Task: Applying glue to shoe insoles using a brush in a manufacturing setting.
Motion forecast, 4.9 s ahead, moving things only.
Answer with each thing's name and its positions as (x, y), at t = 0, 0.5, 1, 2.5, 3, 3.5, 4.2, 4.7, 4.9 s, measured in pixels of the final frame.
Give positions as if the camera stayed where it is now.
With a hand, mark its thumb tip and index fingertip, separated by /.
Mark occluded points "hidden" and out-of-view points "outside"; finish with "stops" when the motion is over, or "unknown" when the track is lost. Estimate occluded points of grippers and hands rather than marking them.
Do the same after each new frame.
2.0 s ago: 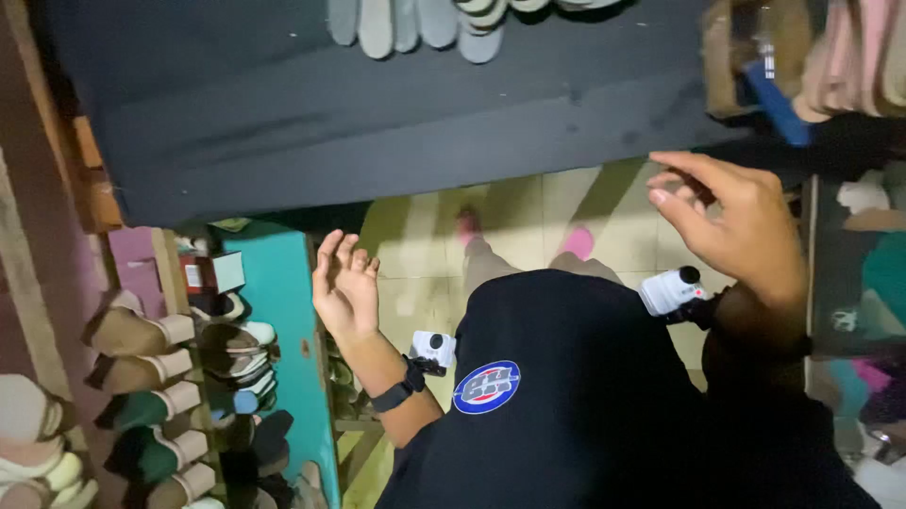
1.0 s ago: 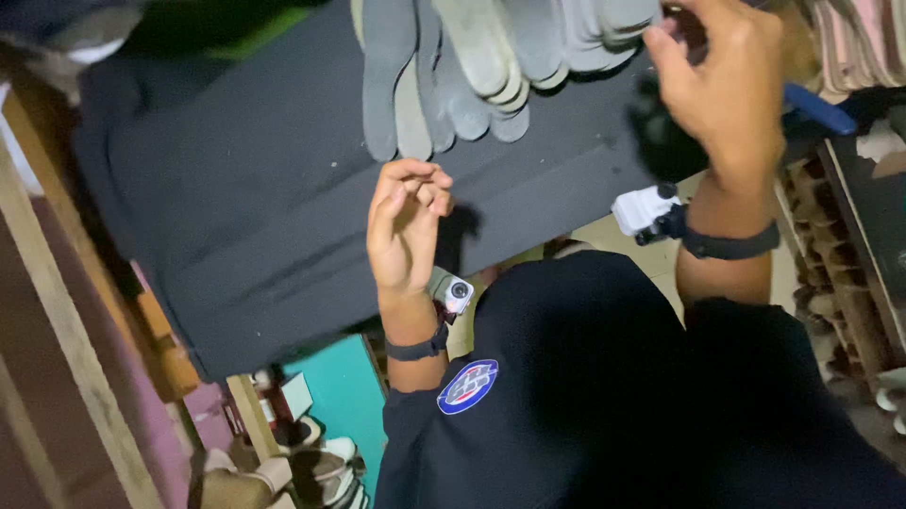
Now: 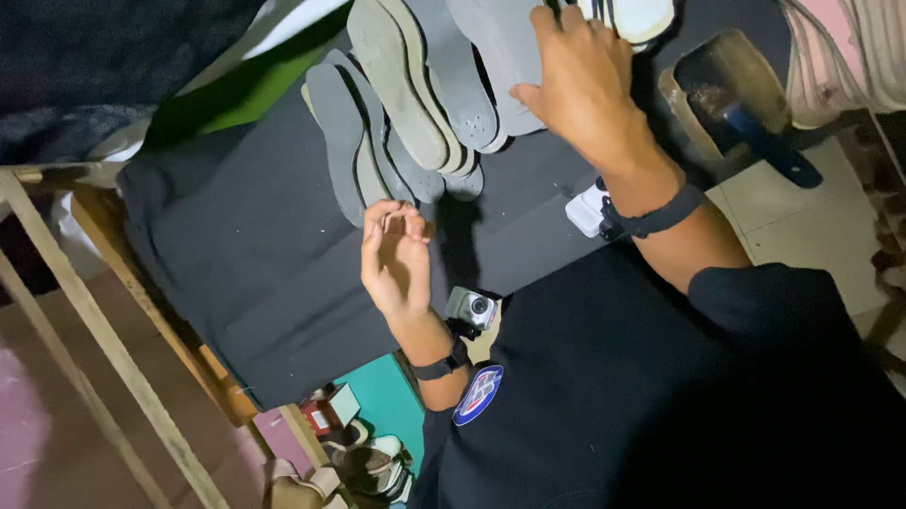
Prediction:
light grey insole: (521, 31) (466, 82) (279, 225) (535, 214) (543, 197) (554, 215) (535, 235) (527, 250) (546, 254)
blue-handled glue brush: (757, 136) (757, 136) (757, 136) (692, 113) (778, 113) (757, 86) (632, 171) (697, 210) (715, 139)
left hand: (374, 229)/(389, 209) (323, 237)/(341, 216) (301, 253)/(300, 207) (507, 248)/(564, 208) (516, 234)/(574, 193) (495, 244)/(585, 197) (485, 258)/(570, 245) (478, 281)/(550, 243) (497, 286)/(571, 246)
right hand: (521, 90)/(542, 16) (467, 104)/(476, 58) (356, 298)/(343, 261) (760, 133)/(765, 111) (835, 98)/(826, 92) (811, 110)/(817, 96) (637, 305)/(649, 279) (674, 339)/(662, 307) (712, 331)/(712, 278)

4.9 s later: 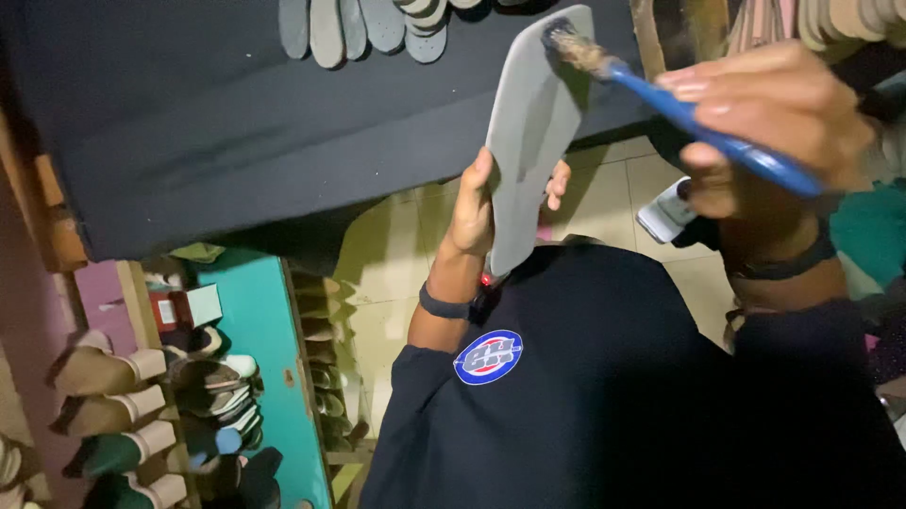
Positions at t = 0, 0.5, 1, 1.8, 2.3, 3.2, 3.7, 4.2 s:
blue-handled glue brush: (679, 112) (644, 202) (604, 223) (666, 187) (633, 246) (696, 204) (641, 261) (666, 152)
left hand: (478, 149)/(552, 138) (466, 122)/(554, 85) (449, 117)/(540, 75) (467, 132)/(557, 110) (448, 126)/(534, 84) (460, 140)/(536, 95) (451, 122)/(528, 84) (486, 135)/(571, 132)
right hand: (675, 183)/(695, 128) (646, 214)/(643, 193) (587, 262)/(597, 235) (646, 211)/(652, 179) (593, 269)/(612, 252) (638, 226)/(658, 210) (600, 285)/(614, 266) (633, 186)/(653, 146)

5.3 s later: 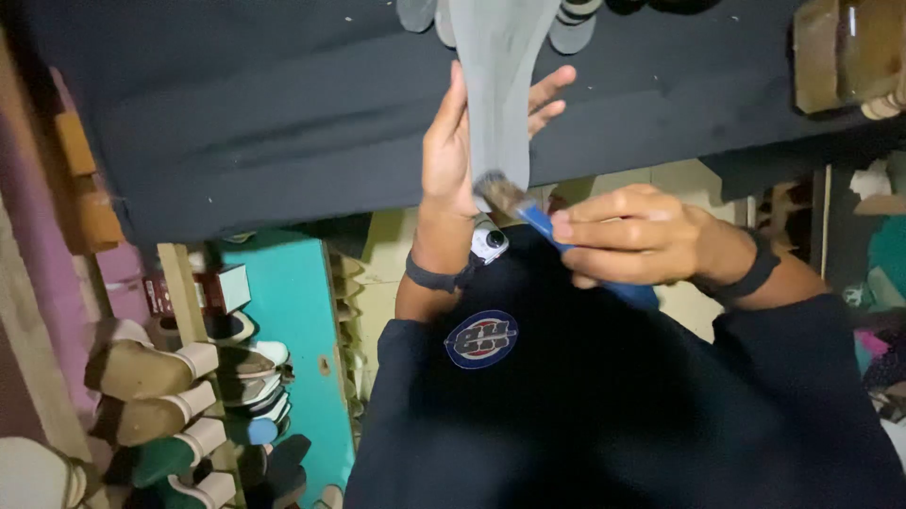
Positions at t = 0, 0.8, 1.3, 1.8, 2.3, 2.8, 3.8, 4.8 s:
light grey insole: (498, 64) (457, 74) (480, 90) (508, 95) (494, 89) (642, 97) (888, 161) (539, 197)
blue-handled glue brush: (559, 233) (560, 229) (555, 203) (614, 135) (588, 213) (660, 224) outside (896, 201)
left hand: (450, 66)/(529, 39) (421, 70)/(480, 24) (445, 83)/(499, 53) (470, 98)/(513, 77) (458, 85)/(505, 49) (528, 119)/(576, 88) (720, 171)/(748, 141) (467, 238)/(510, 187)
right hand: (568, 273)/(571, 254) (567, 258)/(571, 230) (547, 232)/(560, 211) (613, 181)/(627, 136) (588, 231)/(592, 208) (603, 255)/(627, 243) (902, 195)/outside (627, 283)/(625, 262)

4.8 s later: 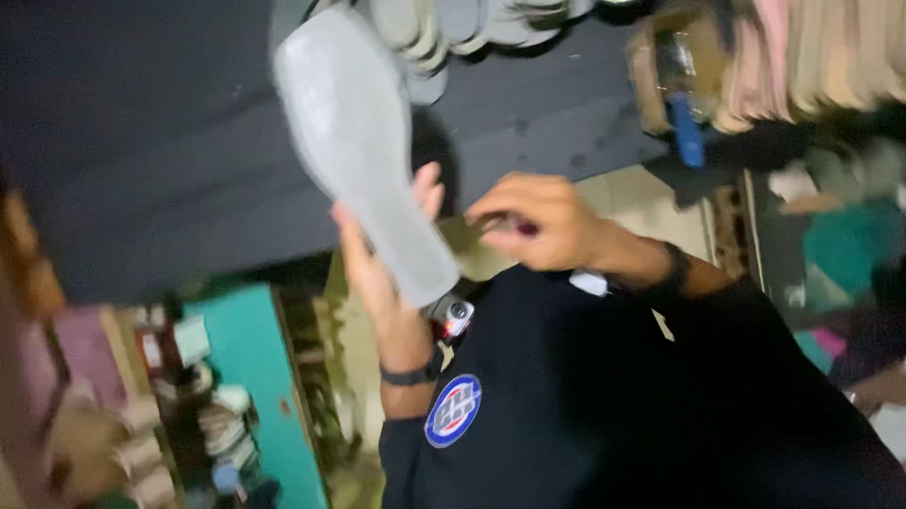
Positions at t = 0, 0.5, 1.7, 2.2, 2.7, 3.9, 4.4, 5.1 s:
light grey insole: (361, 148) (154, 188) outside outside stops
left hand: (333, 210)/(378, 164) (142, 246)/(169, 190) outside outside (240, 238)/(263, 205) (366, 163)/(386, 145) (245, 95)/(263, 80) (314, 74)/(334, 43)
right hand: (490, 234)/(478, 212) (268, 262)/(245, 236) outside (21, 258)/(19, 244) (447, 232)/(453, 221) unknown

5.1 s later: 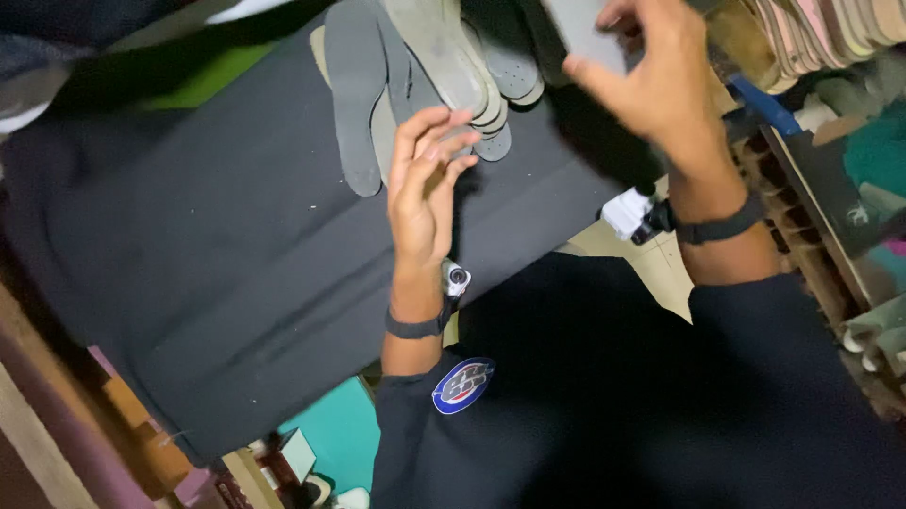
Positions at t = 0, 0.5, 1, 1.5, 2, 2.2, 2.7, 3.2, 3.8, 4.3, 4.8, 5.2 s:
light grey insole: (583, 21) (611, 162) (807, 137) (825, 124) (864, 102) (871, 97) (857, 107) (858, 122) (886, 152) outside outside outside
blue-handled glue brush: (753, 96) (753, 96) (753, 96) (754, 117) (792, 118) (786, 123) (787, 120) (811, 109) (727, 146) (783, 131) (743, 211) (746, 120)
left hand: (430, 147)/(437, 111) (621, 140)/(593, 76) (838, 118)/(835, 87) (820, 102)/(838, 69) (894, 78)/(864, 49) outside/(869, 46) (891, 85)/(861, 54) (856, 102)/(867, 54) (853, 129)/(901, 91) (881, 153)/outside (888, 143)/outside (902, 141)/outside
right hand: (584, 63)/(616, 26) (728, 259)/(762, 209) outside outside outside outside outside outside outside outside outside outside

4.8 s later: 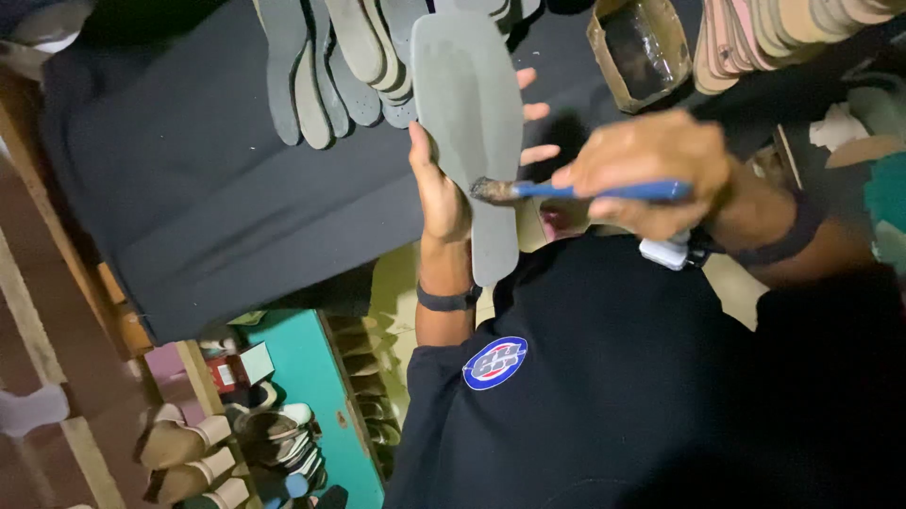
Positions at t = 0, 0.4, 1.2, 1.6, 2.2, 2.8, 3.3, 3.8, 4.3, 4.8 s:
light grey insole: (474, 139) (492, 143) (485, 120) (507, 109) (526, 86) (497, 83) (520, 93) (526, 93) (513, 84) (513, 78)
blue-handled glue brush: (580, 191) (588, 98) (599, 171) (666, 113) (619, 213) (576, 199) (642, 116) (651, 141) (608, 198) (589, 193)
left hand: (406, 121)/(486, 60) (426, 121)/(509, 70) (414, 99)/(507, 46) (430, 99)/(531, 45) (466, 78)/(553, 43) (446, 81)/(526, 58) (466, 88)/(540, 72) (472, 85)/(546, 61) (471, 87)/(530, 46) (471, 83)/(529, 45)
right hand: (590, 199)/(590, 180) (591, 149)/(607, 117) (593, 207)/(605, 190) (666, 143)/(684, 112) (618, 228)/(621, 207) (582, 234)/(588, 212) (648, 160)/(661, 127) (659, 153)/(657, 126) (607, 218)/(613, 198) (595, 233)/(607, 206)

